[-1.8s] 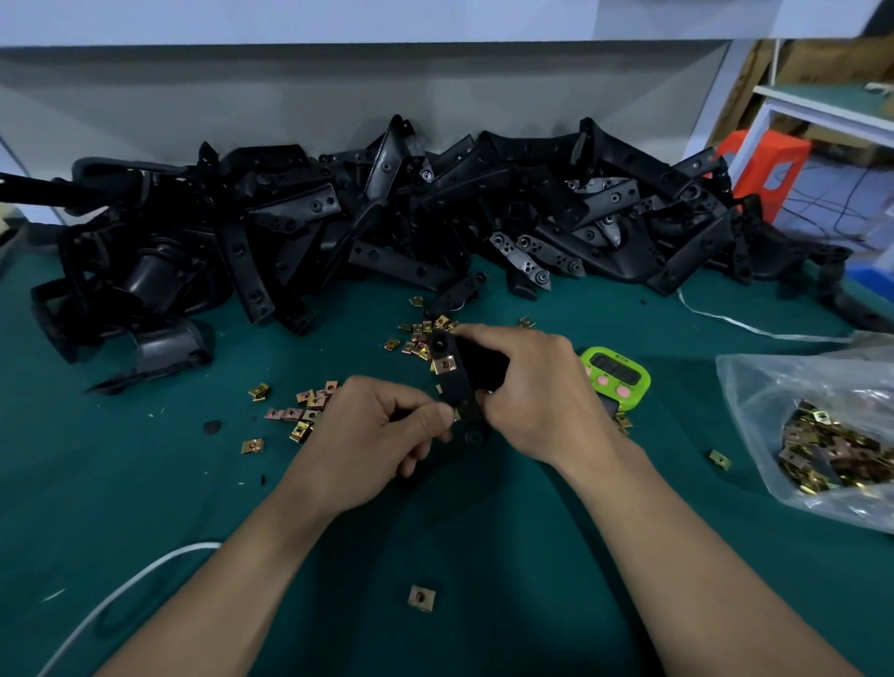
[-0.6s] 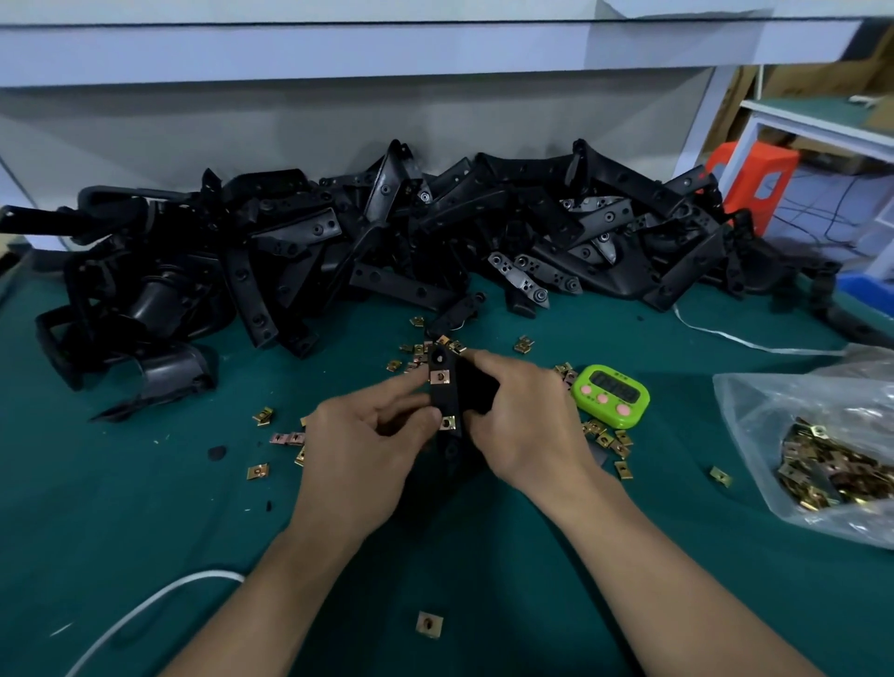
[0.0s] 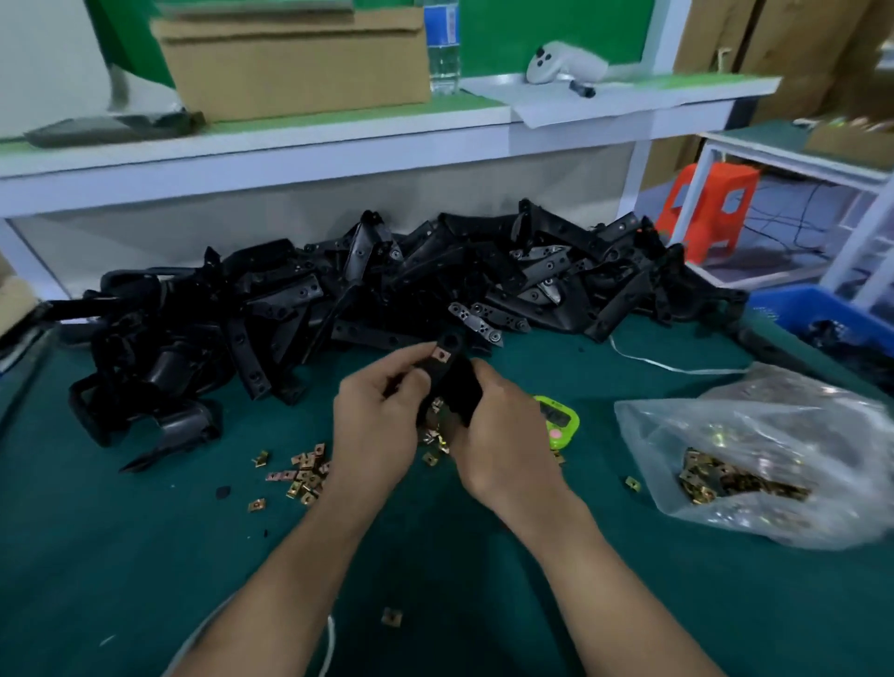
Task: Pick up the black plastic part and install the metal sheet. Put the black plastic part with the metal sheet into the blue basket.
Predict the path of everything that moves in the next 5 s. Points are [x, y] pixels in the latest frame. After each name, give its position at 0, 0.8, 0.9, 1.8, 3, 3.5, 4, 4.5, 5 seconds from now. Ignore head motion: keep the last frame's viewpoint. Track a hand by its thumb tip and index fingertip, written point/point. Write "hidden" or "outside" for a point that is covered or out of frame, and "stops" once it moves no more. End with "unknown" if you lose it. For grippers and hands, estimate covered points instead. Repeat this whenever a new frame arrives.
black plastic part: [453, 377] outside outside hidden hidden hidden hidden hidden hidden
black plastic part: [384, 339] [384, 339] [384, 339] [384, 339] [358, 365] [385, 410] [453, 404] [414, 412] [490, 390]
left hand: [418, 374]/[441, 352] outside outside [499, 320]/[512, 310] [316, 419]/[280, 373] [325, 407]/[317, 391] [424, 405]/[419, 353] [395, 413]/[393, 402] [405, 408]/[416, 403]
right hand: [439, 414]/[450, 384] outside outside [548, 339]/[551, 299] [387, 354]/[379, 347] [433, 389]/[423, 383] [431, 405]/[411, 381] [438, 424]/[444, 387] [463, 386]/[458, 381]

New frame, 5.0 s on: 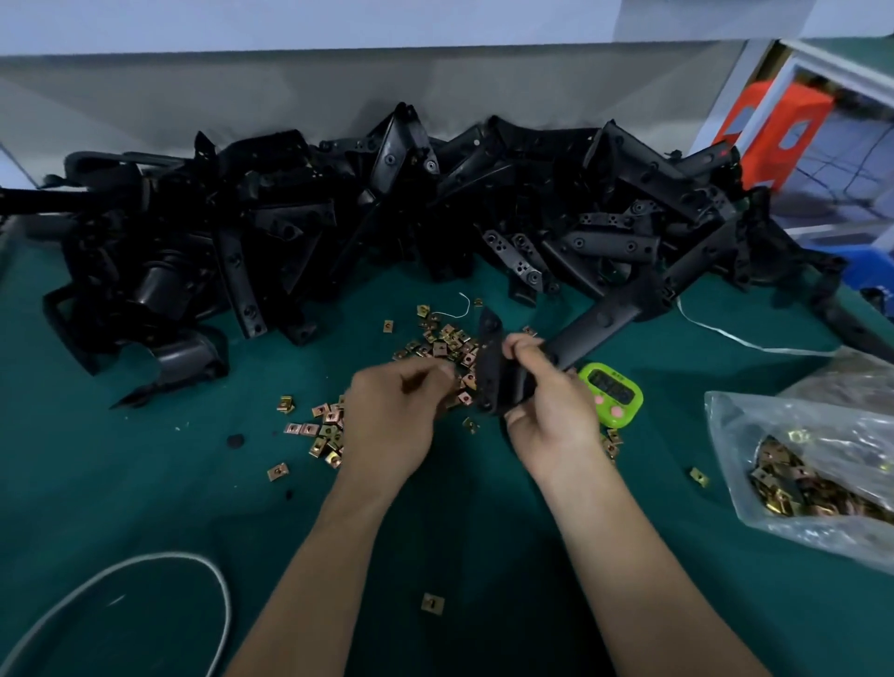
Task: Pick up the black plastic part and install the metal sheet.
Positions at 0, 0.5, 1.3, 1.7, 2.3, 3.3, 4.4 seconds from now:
black plastic part: [545, 356] [502, 330] [507, 326] [500, 324] [499, 327] stops
brass metal clip: hidden hidden [425, 346] [438, 341] [443, 344] [440, 364] [442, 360]
left hand: [443, 369]/[458, 366] [401, 356]/[402, 357] [424, 348]/[435, 335] [422, 342]/[433, 336] [436, 344]/[444, 355] [434, 366]/[442, 370] [441, 355]/[446, 360]
right hand: [509, 347]/[508, 342] [472, 317]/[470, 335] [480, 321]/[479, 326] [477, 316]/[475, 323] [470, 316]/[468, 325] [460, 330]/[466, 338] [460, 330]/[463, 337]

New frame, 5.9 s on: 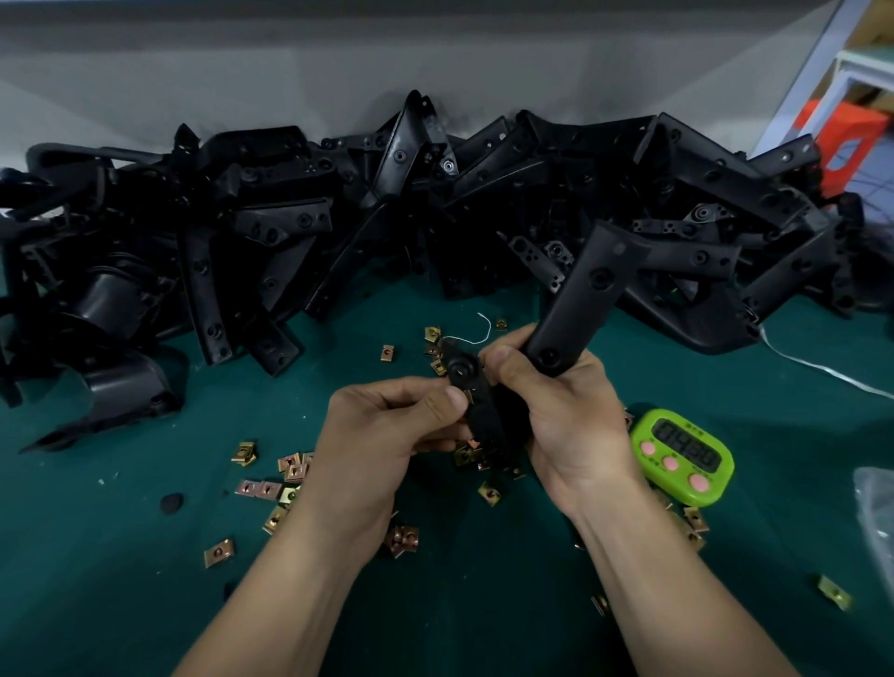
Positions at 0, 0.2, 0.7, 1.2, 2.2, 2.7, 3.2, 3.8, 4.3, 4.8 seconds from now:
black plastic part: [534, 360] [530, 359] [568, 353] [561, 356] [549, 359] [548, 358] [545, 357] [541, 363] [560, 349] [556, 351]
brass metal clip: [464, 395] [481, 381] [521, 349] [506, 351] [496, 367] [495, 368] [485, 372] [484, 377] [514, 348] [496, 349]
brass metal clip: hidden hidden hidden [438, 395] [494, 419] hidden hidden hidden [525, 408] [503, 408]
left hand: [466, 398]/[471, 401] [473, 398]/[472, 405] [440, 422]/[458, 402] [424, 375]/[433, 392] [489, 408]/[501, 429] [499, 421]/[504, 440] [508, 415]/[502, 382] [512, 407]/[470, 325] [516, 416]/[517, 421] [495, 408]/[510, 436]
right hand: [486, 354]/[490, 361] [483, 357]/[484, 362] [547, 330]/[553, 333] [522, 333]/[539, 339] [510, 337]/[520, 348] [508, 340]/[512, 348] [503, 342]/[509, 354] [499, 353]/[503, 360] [526, 331]/[532, 339] [514, 328]/[527, 339]

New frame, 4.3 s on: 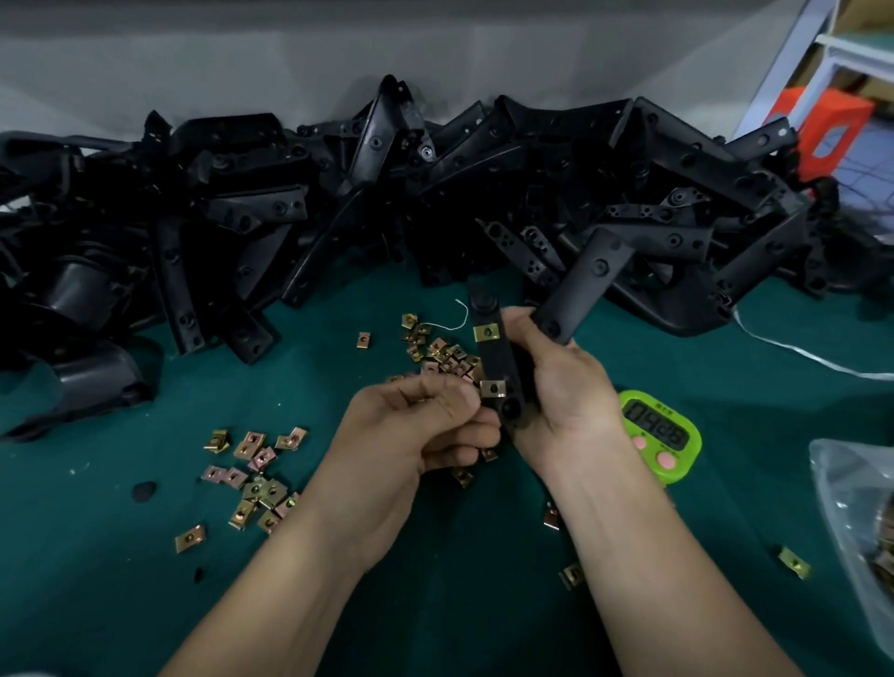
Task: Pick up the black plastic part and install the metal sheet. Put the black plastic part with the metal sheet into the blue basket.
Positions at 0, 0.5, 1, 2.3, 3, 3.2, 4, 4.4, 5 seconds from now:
black plastic part: [531, 332] [526, 334] [517, 334] outside hidden hidden hidden hidden hidden
black plastic part: [518, 253] [518, 253] [518, 253] [518, 253] [518, 253] [518, 253] [506, 238] [510, 281] [428, 429]
brass metal clip: [486, 332] [467, 333] [457, 344] hidden hidden hidden hidden hidden hidden
brass metal clip: [492, 389] [472, 390] [481, 394] hidden hidden hidden hidden hidden hidden
left hand: [482, 397]/[484, 402] [466, 392]/[477, 416] [474, 397]/[477, 425] outside [576, 261]/[632, 239] [384, 376]/[408, 355] [405, 421]/[411, 411] [373, 406]/[372, 404] [364, 380]/[368, 352]
right hand: [498, 315]/[502, 322] [486, 312]/[496, 322] [480, 317]/[485, 327] outside [703, 297]/[689, 287] [546, 321]/[540, 274] [520, 292]/[525, 230] [511, 316]/[474, 271] [404, 469]/[394, 405]

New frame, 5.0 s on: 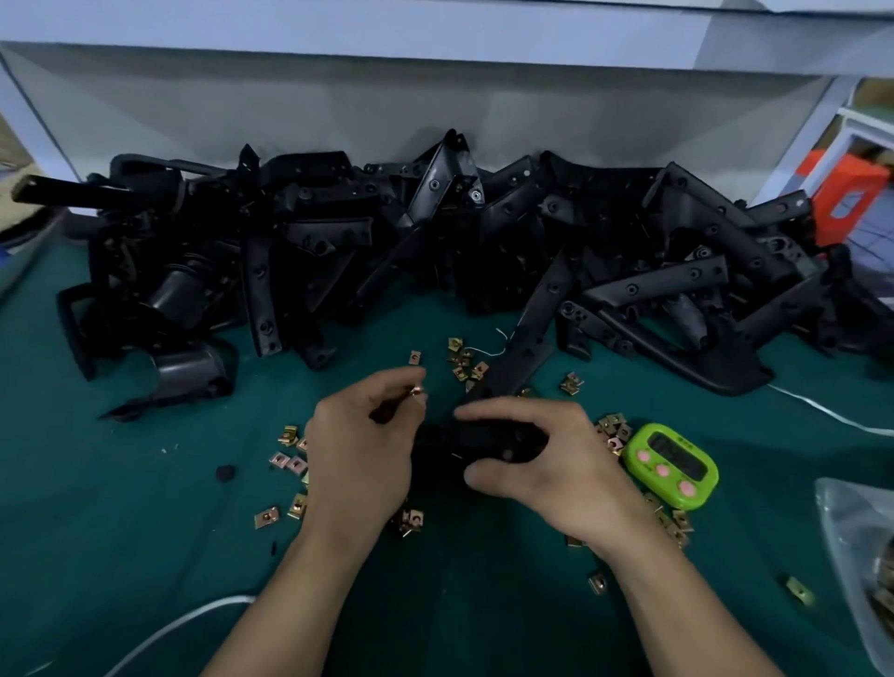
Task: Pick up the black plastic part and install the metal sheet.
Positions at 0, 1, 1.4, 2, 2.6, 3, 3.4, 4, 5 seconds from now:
black plastic part: [482, 440] [509, 374] [486, 412] [491, 419] [488, 424] [491, 428] [487, 424] [488, 432] [506, 405]
brass metal clip: [416, 391] [434, 400] [441, 404] [446, 400] [445, 401] [450, 419] [447, 409] [465, 408] [492, 365]
left hand: [422, 393]/[430, 369] [415, 402]/[423, 395] [437, 413]/[449, 397] [438, 399]/[444, 389] [437, 399]/[443, 389] [447, 413]/[449, 407] [442, 400]/[449, 403] [457, 401]/[466, 417] [425, 410]/[429, 415]
right hand: [458, 473]/[452, 417] [528, 388]/[527, 380] [492, 440]/[507, 410] [487, 449]/[503, 406] [483, 453]/[499, 401] [490, 452]/[505, 411] [487, 452]/[503, 409] [505, 453]/[510, 417] [495, 424]/[517, 418]

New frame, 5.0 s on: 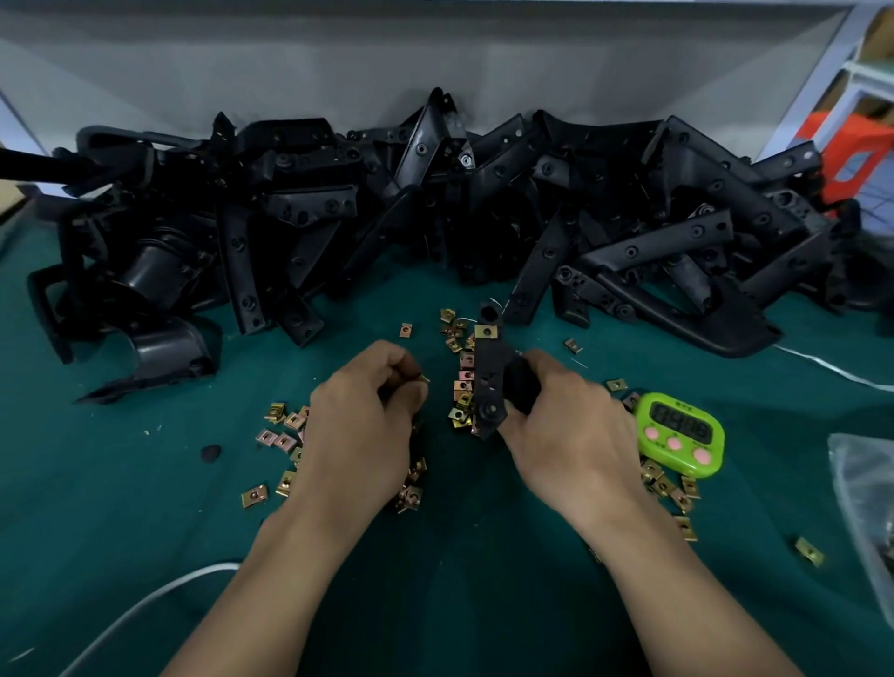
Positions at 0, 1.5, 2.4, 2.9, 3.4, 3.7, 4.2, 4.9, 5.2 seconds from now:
black plastic part: [501, 374] [500, 392] [498, 390] [506, 382] [512, 380] [512, 381] [526, 375] stops
brass metal clip: [486, 332] [485, 346] [475, 359] [484, 349] [490, 344] [492, 348] [505, 342] stops
brass metal clip: hidden [474, 407] [423, 367] [452, 387] [467, 399] [482, 408] [497, 398] stops
left hand: [417, 382]/[420, 385] [463, 407]/[473, 410] [421, 381]/[426, 341] [471, 406]/[450, 373] [463, 385]/[462, 387] [484, 389]/[482, 411] [486, 378]/[494, 405] [423, 341]/[499, 396] [438, 343]/[506, 385]
right hand: [491, 394]/[514, 387] [485, 401]/[466, 378] [508, 405]/[501, 370] [517, 402]/[511, 367] [526, 404]/[527, 382] [531, 398]/[534, 381] [554, 403]/[558, 388] [557, 410]/[542, 391] [557, 410]/[541, 387]

